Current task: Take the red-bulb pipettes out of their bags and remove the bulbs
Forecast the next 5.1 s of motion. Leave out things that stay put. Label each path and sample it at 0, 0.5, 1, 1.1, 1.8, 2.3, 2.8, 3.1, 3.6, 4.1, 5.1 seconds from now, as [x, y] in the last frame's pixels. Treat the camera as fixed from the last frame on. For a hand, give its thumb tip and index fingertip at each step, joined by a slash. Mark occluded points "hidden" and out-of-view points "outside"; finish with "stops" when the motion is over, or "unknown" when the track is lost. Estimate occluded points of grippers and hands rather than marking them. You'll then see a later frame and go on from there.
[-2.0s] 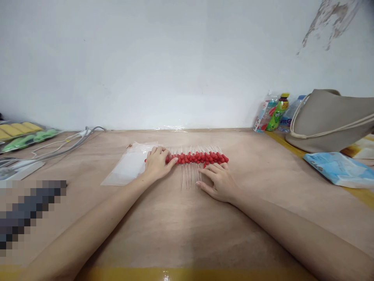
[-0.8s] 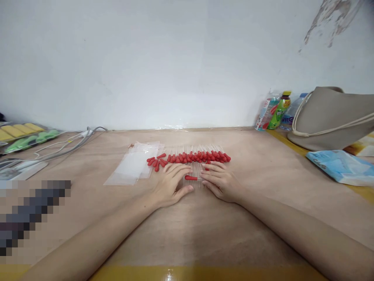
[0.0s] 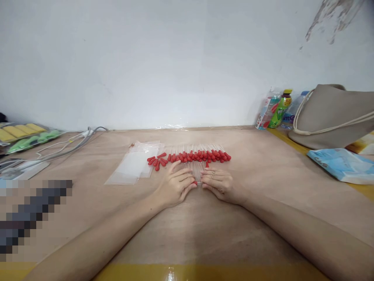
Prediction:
red rubber bulb: [195, 183] [176, 169] hidden hidden hidden hidden hidden hidden hidden hidden hidden
glass pipette tube: [200, 183] [207, 169] [205, 174] [204, 174] hidden hidden hidden hidden hidden hidden hidden
red rubber bulb: hidden hidden hidden hidden hidden [179, 158] [190, 177] [191, 181] [193, 184] [193, 187] [154, 159]
glass pipette tube: hidden hidden hidden hidden hidden [187, 147] [202, 178] [197, 181] [198, 184] [199, 188] [206, 173]
left hand: [194, 185]/[197, 184] [177, 171]/[181, 169] [153, 152]/[156, 149] [156, 154]/[158, 151] [174, 157]/[171, 158] [173, 161]/[174, 161] [185, 181]/[190, 175] [193, 184]/[195, 181] [194, 187]/[193, 187] [192, 190]/[193, 191] [163, 154]/[160, 152]
right hand: [205, 186]/[200, 184] [214, 173]/[209, 170] [210, 169]/[207, 171] [207, 171]/[205, 172] [212, 167]/[211, 163] [214, 166]/[214, 153] [204, 178]/[203, 177] [200, 184]/[196, 179] [203, 188]/[197, 186] [205, 191]/[199, 188] [211, 169]/[209, 170]

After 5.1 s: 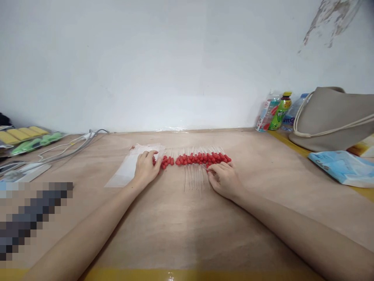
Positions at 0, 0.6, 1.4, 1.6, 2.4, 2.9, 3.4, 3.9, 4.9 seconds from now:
red rubber bulb: [172, 162] [172, 162] [170, 155] [168, 152] [191, 181] [194, 185] [193, 188] [175, 166] hidden
glass pipette tube: hidden hidden [178, 149] [174, 142] [203, 182] [199, 186] [199, 189] [210, 176] hidden
left hand: [163, 157]/[160, 154] [203, 188]/[198, 172] [170, 156]/[169, 157] [165, 155]/[166, 155] [192, 189]/[195, 177] [196, 187]/[197, 186] [194, 189]/[196, 188] [174, 167]/[177, 169] [170, 155]/[167, 155]
right hand: [211, 171]/[209, 173] [203, 180]/[205, 175] [207, 174]/[209, 174] [210, 171]/[209, 166] [205, 184]/[203, 182] [202, 188]/[197, 185] [206, 192]/[199, 189] [212, 179]/[206, 175] [200, 179]/[203, 176]

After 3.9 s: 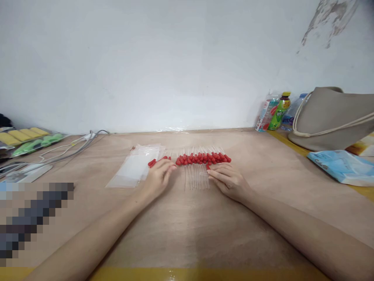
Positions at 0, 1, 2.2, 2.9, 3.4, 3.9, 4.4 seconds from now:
red rubber bulb: hidden hidden [185, 177] [192, 184] [190, 188] [151, 154] [154, 157]
glass pipette tube: hidden hidden [196, 174] [198, 185] [197, 189] [201, 169] [202, 168]
left hand: [173, 167]/[177, 169] [170, 155]/[166, 155] [185, 178]/[183, 181] [192, 187]/[194, 184] [190, 190]/[191, 191] [159, 152]/[158, 158] [159, 151]/[158, 155]
right hand: [212, 179]/[206, 175] [200, 179]/[203, 176] [210, 173]/[212, 156] [201, 186]/[199, 185] [205, 190]/[199, 188] [209, 176]/[204, 171] [210, 174]/[204, 170]

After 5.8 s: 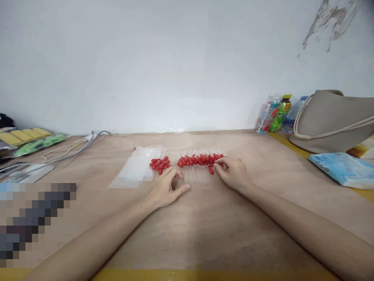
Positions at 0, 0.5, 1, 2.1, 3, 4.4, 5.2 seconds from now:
red-bulb pipette: [212, 170] [212, 168] [226, 169] hidden [226, 170] stops
red rubber bulb: hidden hidden hidden [194, 183] [196, 188] [164, 158] hidden
glass pipette tube: hidden hidden hidden [206, 179] [202, 189] [211, 178] hidden
left hand: [187, 185]/[181, 180] [202, 159]/[198, 158] [209, 161]/[206, 155] [186, 187]/[194, 186] [199, 192]/[200, 187] [173, 157]/[169, 158] [181, 155]/[179, 159]
right hand: [217, 164]/[216, 165] [213, 170]/[216, 175] [230, 171]/[232, 172] [212, 187]/[206, 169] [205, 192]/[199, 186] [215, 177]/[212, 175] [215, 175]/[214, 163]

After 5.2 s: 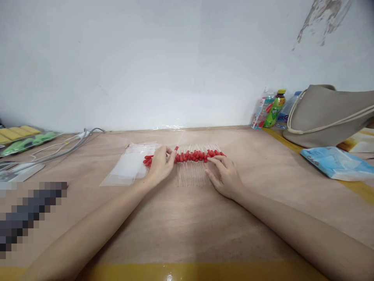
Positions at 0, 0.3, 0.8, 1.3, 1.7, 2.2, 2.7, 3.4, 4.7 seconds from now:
red rubber bulb: [176, 149] [183, 178] [187, 181] [190, 184] [191, 187] [154, 156] [146, 157] hidden hidden
glass pipette tube: [181, 139] [196, 175] [197, 181] [195, 185] [196, 188] [211, 163] [213, 166] [206, 176] hidden
left hand: [174, 152]/[172, 156] [180, 181]/[178, 181] [188, 185]/[191, 178] [191, 186]/[192, 186] [191, 189]/[189, 190] [155, 156]/[160, 155] [152, 155]/[149, 154] [162, 155]/[162, 157] [179, 184]/[179, 184]
right hand: [208, 171]/[208, 159] [202, 182]/[197, 166] [200, 183]/[195, 180] [199, 187]/[193, 186] [201, 190]/[194, 187] [219, 167]/[214, 163] [219, 170]/[216, 169] [209, 174]/[210, 173] [206, 183]/[201, 165]

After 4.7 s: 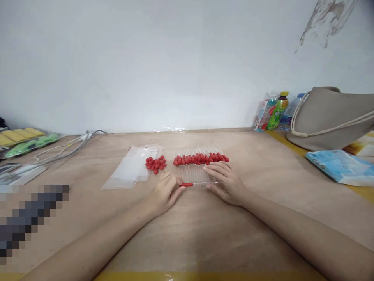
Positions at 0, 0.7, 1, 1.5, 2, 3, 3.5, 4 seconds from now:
red rubber bulb: [187, 184] [191, 191] [191, 195] [191, 199] [149, 160] [151, 167] hidden hidden
glass pipette tube: [203, 183] [196, 192] [197, 196] [198, 199] [218, 164] [211, 178] hidden hidden
left hand: [182, 187]/[181, 187] [191, 195]/[194, 192] [192, 196]/[193, 197] [191, 200]/[191, 202] [149, 162]/[154, 158] [156, 167]/[158, 163] [180, 164]/[175, 161] [169, 171]/[170, 170]
right hand: [209, 186]/[204, 168] [200, 193]/[197, 193] [201, 196]/[198, 196] [205, 202]/[200, 198] [226, 169]/[220, 162] [213, 186]/[213, 176] [214, 183]/[214, 176] [218, 176]/[215, 163]

